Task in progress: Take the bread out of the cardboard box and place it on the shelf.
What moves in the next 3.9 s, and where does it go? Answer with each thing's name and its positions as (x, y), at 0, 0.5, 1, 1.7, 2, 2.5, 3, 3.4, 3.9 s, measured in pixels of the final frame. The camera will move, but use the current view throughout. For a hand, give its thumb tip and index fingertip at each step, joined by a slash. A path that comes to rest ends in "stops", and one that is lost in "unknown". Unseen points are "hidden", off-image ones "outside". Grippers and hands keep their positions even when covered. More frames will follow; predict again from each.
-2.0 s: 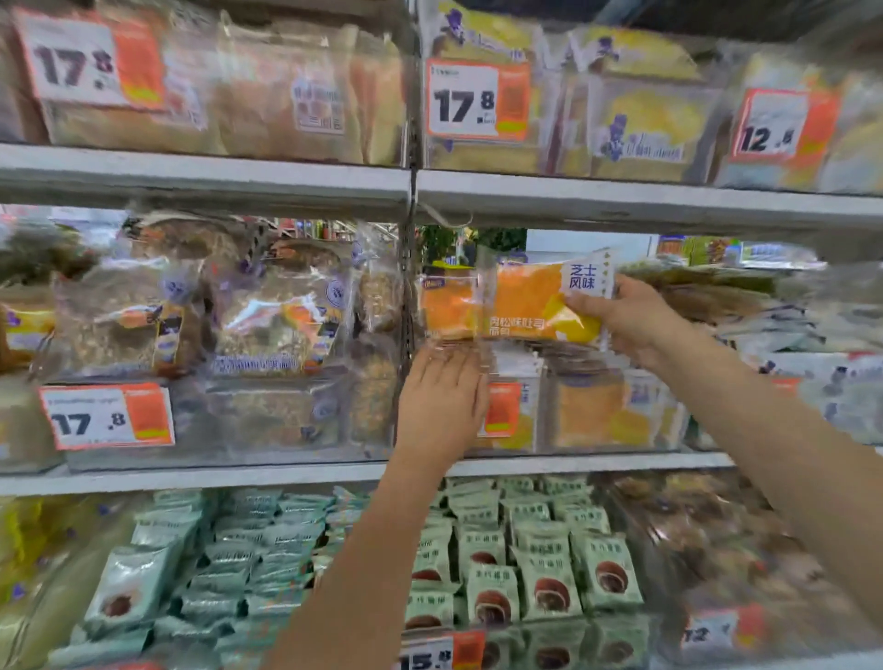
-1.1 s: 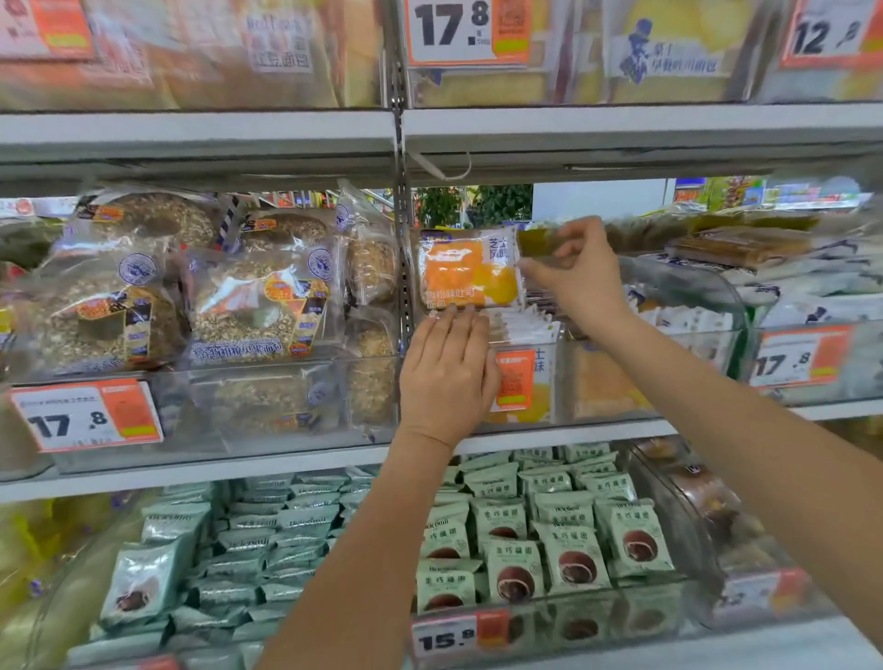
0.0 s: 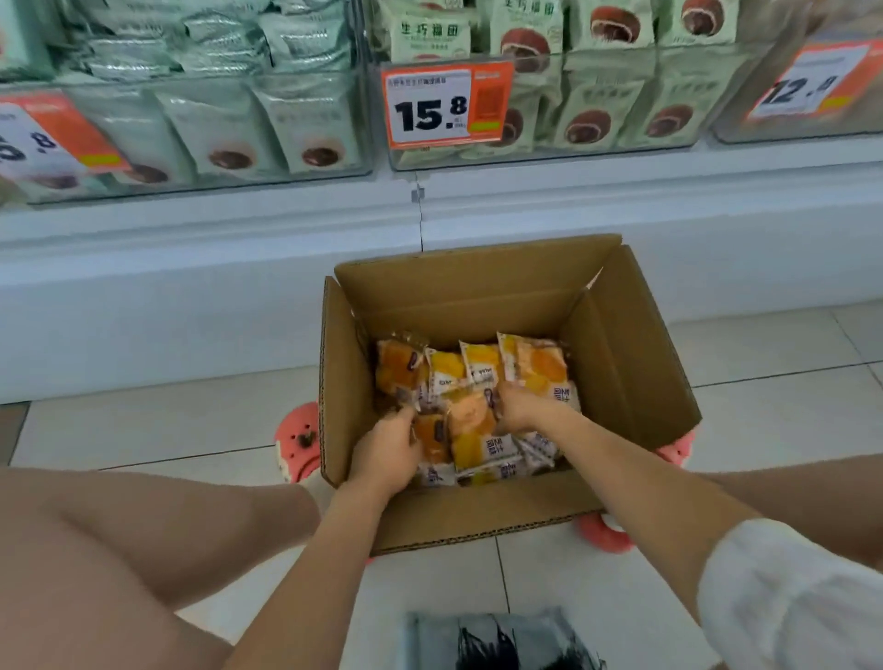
orange toast bread packet: (476, 428) (475, 430) (482, 426) (451, 384) (455, 358) hidden hidden outside hidden
left hand: (416, 427)/(423, 408) (413, 436)/(416, 428) (449, 439)/(420, 424) (457, 386)/(451, 368) (459, 360)/(450, 343) unknown
right hand: (491, 429)/(495, 387) (468, 408)/(483, 379) (497, 405)/(501, 388) (480, 360)/(475, 365) (511, 339)/(491, 345) unknown

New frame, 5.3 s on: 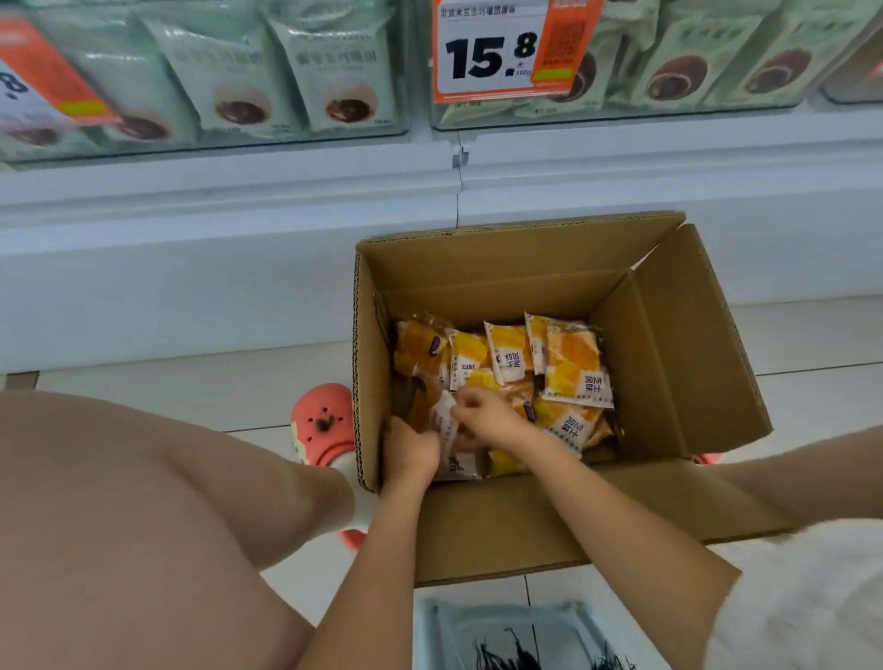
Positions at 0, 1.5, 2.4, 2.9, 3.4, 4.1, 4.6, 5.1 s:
orange toast bread packet: (574, 365) (574, 365) (574, 365) (574, 365) (574, 365) (574, 365) (569, 352) (489, 348)
left hand: (431, 424)/(398, 419) outside unknown

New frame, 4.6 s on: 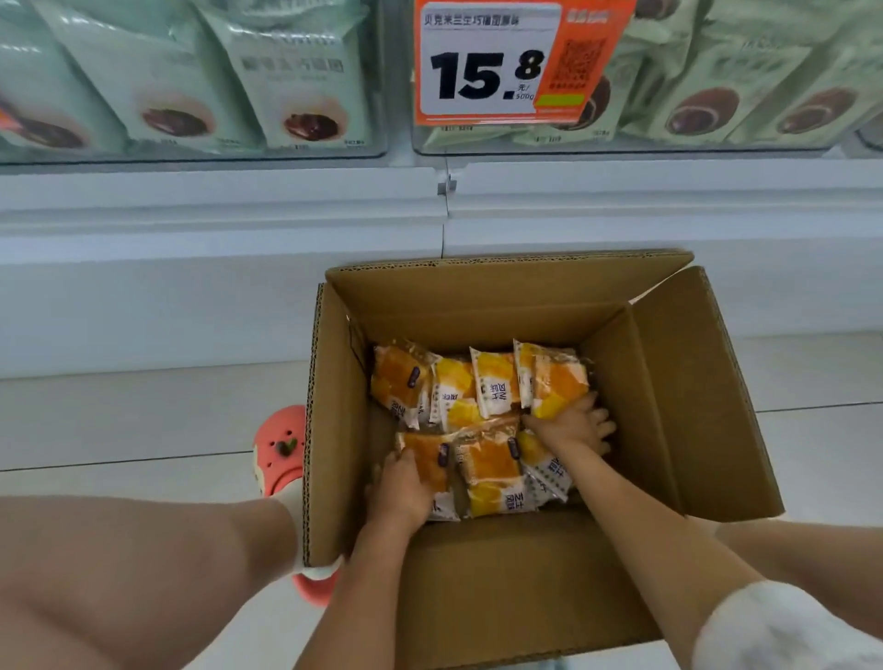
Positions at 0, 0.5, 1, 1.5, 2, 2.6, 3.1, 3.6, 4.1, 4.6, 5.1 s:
orange toast bread packet: (559, 387) (474, 393) (543, 384) (657, 333) hidden hidden hidden hidden hidden hidden hidden
orange toast bread packet: (400, 381) (400, 381) (400, 381) (400, 381) (400, 381) (400, 381) (400, 381) (400, 381) (400, 381) (400, 379) (424, 386)
left hand: (423, 469)/(414, 446) (456, 376)/(462, 381) (477, 338)/(499, 336) (521, 92)/(499, 207) unknown
right hand: (517, 414)/(598, 394) (477, 436)/(498, 351) (629, 348)/(590, 350) (838, 164)/(744, 213) unknown

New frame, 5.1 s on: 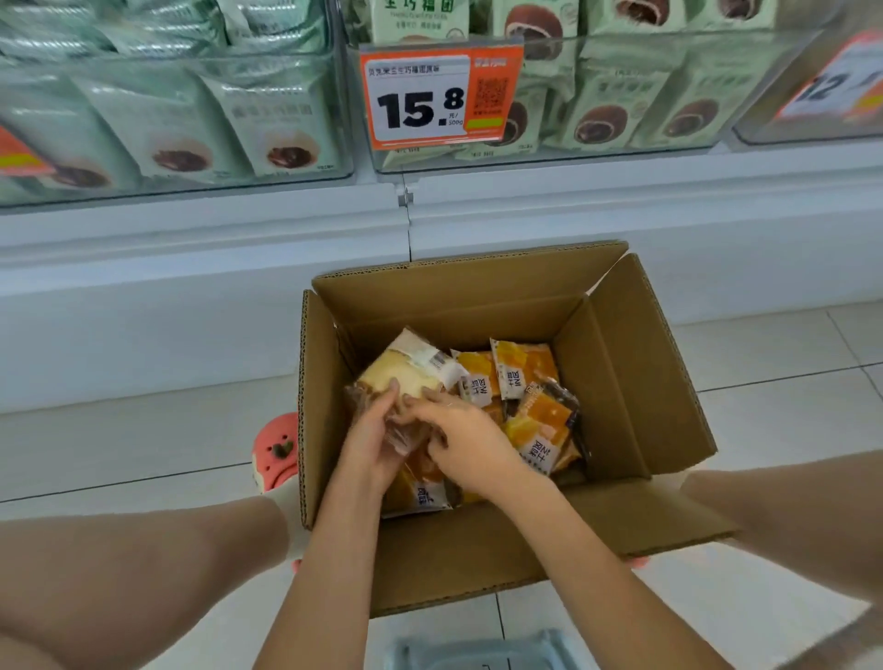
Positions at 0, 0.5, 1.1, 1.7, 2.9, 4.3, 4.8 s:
orange toast bread packet: (407, 380) (526, 400) (528, 330) (470, 357) hidden hidden hidden
left hand: (404, 381)/(412, 381) (482, 365)/(503, 344) (414, 327)/(493, 361) (449, 325)/(462, 312) unknown
right hand: (426, 430)/(395, 408) (599, 348)/(568, 367) (581, 351)/(555, 333) (513, 384)/(510, 362) unknown

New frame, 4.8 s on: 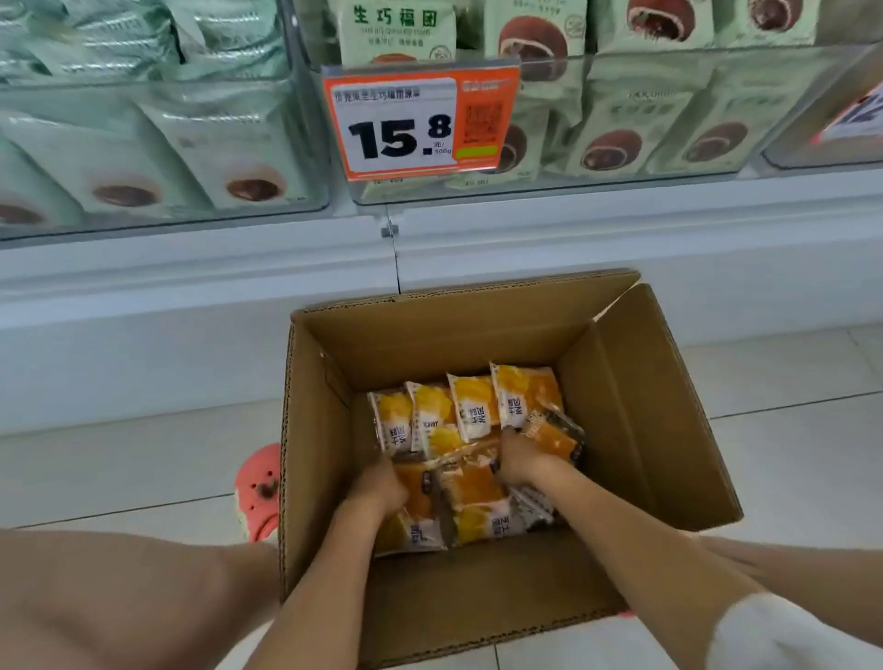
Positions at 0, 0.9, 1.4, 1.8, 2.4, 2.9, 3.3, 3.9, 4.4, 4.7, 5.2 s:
orange toast bread packet: (475, 496) (516, 472) (528, 340) (674, 222) hidden hidden hidden hidden hidden hidden hidden
left hand: (402, 479)/(407, 458) (506, 440)/(480, 432) (401, 289)/(450, 306) (386, 152)/(420, 235) unknown
right hand: (497, 472)/(502, 438) (490, 379)/(490, 378) (647, 330)/(607, 327) (841, 174)/(778, 219) unknown

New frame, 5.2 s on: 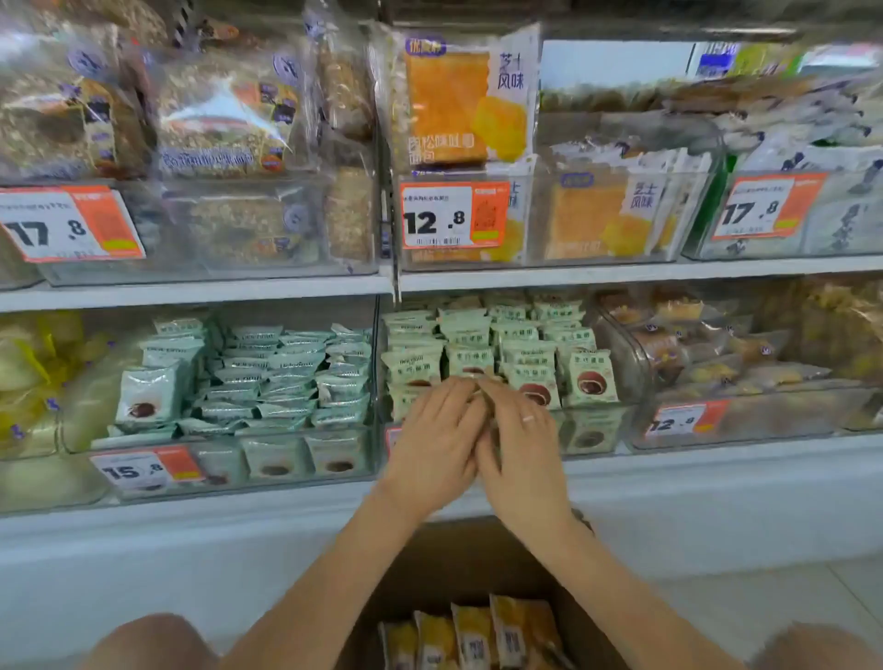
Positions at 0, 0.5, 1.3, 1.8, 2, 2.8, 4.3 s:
orange toast bread packet: outside outside outside (445, 657) (469, 642) (541, 391) (552, 106)
left hand: (481, 427)/(486, 396) outside outside (413, 586)/(410, 607) (412, 549)/(417, 569) (440, 278)/(495, 311) (513, 196)/(521, 136)
right hand: (481, 418)/(474, 376) outside outside (472, 643)/(501, 580) (505, 594)/(522, 558) (552, 361)/(551, 348) (536, 114)/(565, 88)

